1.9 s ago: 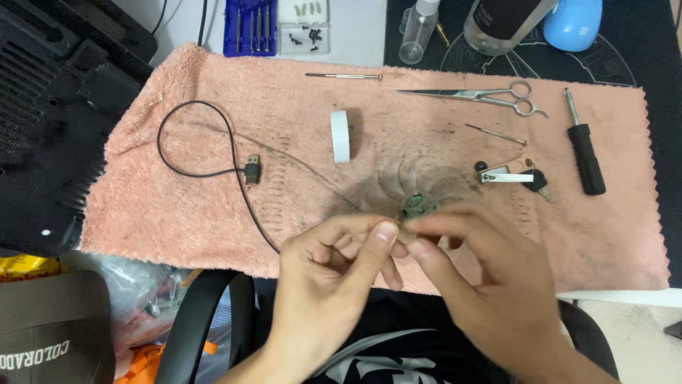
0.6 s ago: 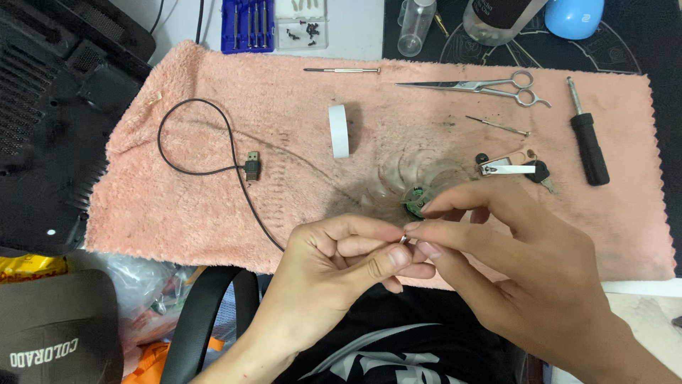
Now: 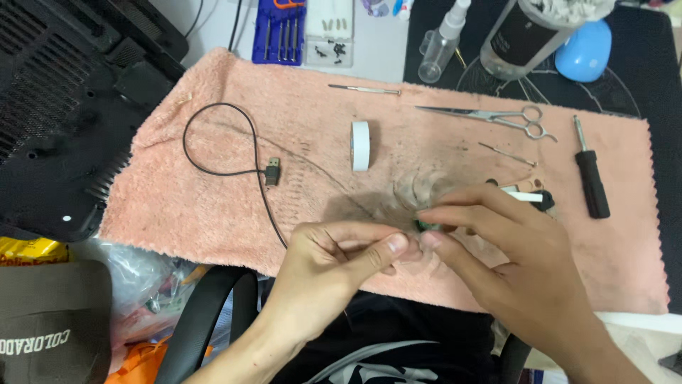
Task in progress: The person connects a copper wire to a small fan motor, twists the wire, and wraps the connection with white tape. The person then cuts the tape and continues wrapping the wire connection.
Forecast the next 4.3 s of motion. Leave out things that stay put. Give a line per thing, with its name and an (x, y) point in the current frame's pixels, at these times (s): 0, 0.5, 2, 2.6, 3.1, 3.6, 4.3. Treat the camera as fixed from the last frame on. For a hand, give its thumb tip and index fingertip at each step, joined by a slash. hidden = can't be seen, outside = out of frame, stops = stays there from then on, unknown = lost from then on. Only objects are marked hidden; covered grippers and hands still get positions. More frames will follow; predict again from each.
roll of white tape: (360, 145) (360, 145) (452, 221) (461, 204) (474, 245) (472, 255) (473, 254)
black USB cable: (262, 190) (246, 188) (266, 183) stops
left hand: (405, 241)/(415, 243) (375, 223)/(382, 232) (450, 264)/(453, 171) (433, 232)/(450, 186) (429, 243)/(453, 217) (430, 258)/(447, 226) (449, 257)/(432, 249)
right hand: (429, 235)/(419, 218) (399, 219)/(386, 210) (452, 231)/(467, 165) (466, 219)/(464, 183) (467, 229)/(442, 209) (455, 236)/(435, 222) (453, 239)/(437, 224)

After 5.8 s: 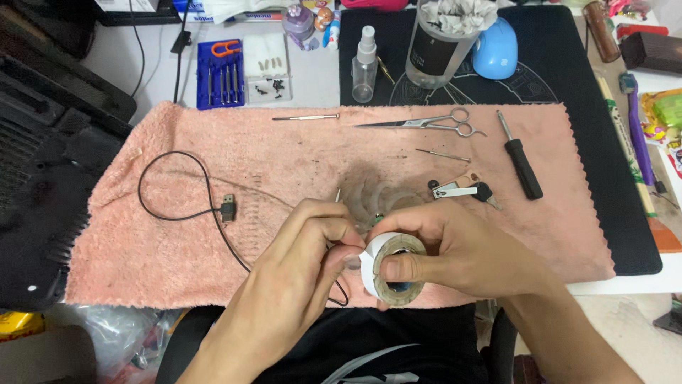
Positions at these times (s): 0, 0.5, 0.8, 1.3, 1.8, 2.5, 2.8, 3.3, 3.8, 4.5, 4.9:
roll of white tape: (394, 269) (392, 222) (380, 226) (332, 157) (310, 161) (314, 166) (315, 164) (314, 170) (314, 172) (319, 172) (320, 172)
silver scissors: (420, 124) (420, 124) (420, 124) (420, 124) (420, 124) (409, 128) (424, 145) (436, 146) (395, 150) (400, 151) (392, 153)
left hand: (352, 252)/(352, 243) (340, 229)/(347, 211) (345, 209)/(349, 217) (296, 145)/(301, 150) (295, 142)/(296, 148) (308, 152)/(288, 146) (307, 178)/(285, 146) (302, 190)/(287, 152) (305, 189)/(298, 150) (308, 188)/(302, 151) (305, 188)/(307, 150)
right hand: (378, 271)/(367, 263) (408, 199)/(374, 204) (382, 206)/(359, 204) (323, 157)/(307, 133) (476, 124)/(455, 119) (463, 137)/(457, 121) (460, 118)/(454, 116) (481, 117)/(456, 119) (460, 166)/(421, 136) (461, 159)/(473, 154) (452, 151)/(419, 142)

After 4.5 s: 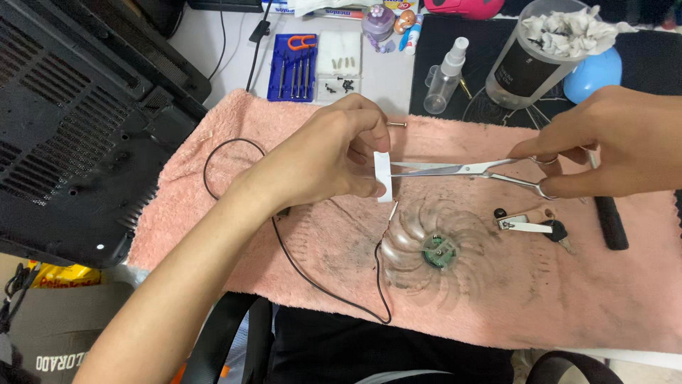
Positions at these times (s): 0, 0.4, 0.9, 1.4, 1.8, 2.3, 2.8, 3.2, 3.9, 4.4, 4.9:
roll of white tape: (384, 178) (385, 179) (377, 174) (362, 178) stops
silver scissors: (473, 169) (463, 169) (486, 141) (492, 150) stops
black USB cable: (276, 228) (276, 228) (276, 228) (276, 228) (276, 228) (276, 228) (276, 214) (279, 214) (281, 219) stops
small piece of white tape: hidden hidden (385, 111) (390, 212) (447, 245) (512, 283) (494, 281) (491, 293) (456, 312) (476, 383) (488, 305)
left hand: (379, 197)/(381, 158) (376, 196)/(387, 158) (371, 187)/(380, 112) (383, 250)/(385, 214) (435, 367)/(450, 336) (396, 225)/(384, 194) (402, 217)/(397, 182) (438, 301)/(422, 272) (450, 328)/(448, 303) (423, 323)/(429, 315) (436, 322)/(436, 327)
right hand: (544, 188)/(559, 185) (535, 177)/(496, 162) (539, 163)/(527, 139) (498, 181)/(496, 169) (457, 346)/(453, 339) (523, 275)/(533, 283) (506, 285)/(512, 278) (500, 298)/(517, 257) (466, 319)/(475, 304) (470, 348)/(465, 331) (462, 257)/(466, 250)

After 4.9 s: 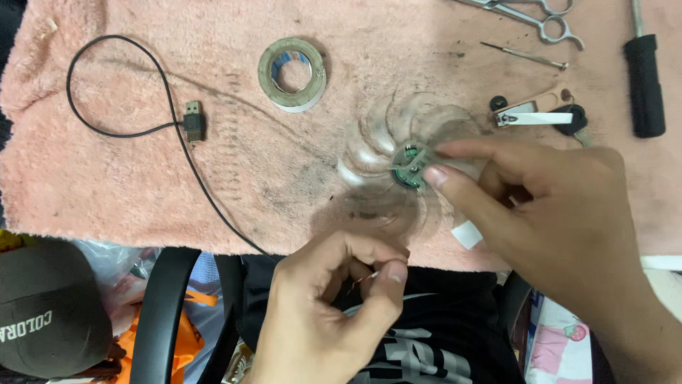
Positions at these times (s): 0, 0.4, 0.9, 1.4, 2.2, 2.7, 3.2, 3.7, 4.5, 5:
clear plastic fan with green motor: (413, 166) (414, 161) (414, 163) (414, 163) (414, 163) (414, 163) (415, 166) (418, 163) (428, 169) (440, 190)
black USB cable: (184, 147) (181, 134) (176, 140) (178, 146) (176, 145) (179, 145) (174, 145) (169, 142) (181, 130) (65, 204)
small piece of white tape: (467, 235) (469, 209) (443, 269) (405, 234) (408, 240) (384, 238) (395, 224) (411, 196) (451, 283) (414, 318)
left hand: (396, 266)/(396, 273) (381, 216)/(390, 207) (387, 249)/(372, 214) (393, 252)/(373, 210) (411, 278)/(380, 227) (383, 254)/(346, 209) (393, 256)/(367, 203) (406, 213)/(395, 202) (427, 288)/(436, 287) outside/(390, 339)
right hand: (435, 173)/(440, 162) (449, 161)/(446, 131) (455, 284)/(463, 227) (416, 247)/(457, 219) (419, 246)/(459, 221) (459, 218)/(465, 204) (417, 171)/(433, 179) (431, 163)/(439, 178) (460, 186)/(474, 193) (471, 231)/(497, 255)

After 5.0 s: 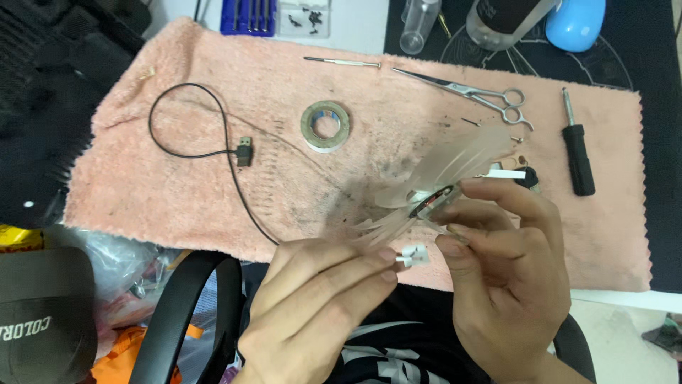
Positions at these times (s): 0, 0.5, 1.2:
clear plastic fan with green motor: (429, 201) (417, 216) (378, 206)
black USB cable: (232, 171) (192, 193) (213, 172)
small piece of white tape: (415, 254) (383, 272) (359, 240)
left hand: (373, 307)/(397, 279) (344, 329)/(365, 296) (362, 261)/(350, 236)
right hand: (449, 230)/(465, 244) (437, 247)/(448, 261) (384, 253)/(374, 235)

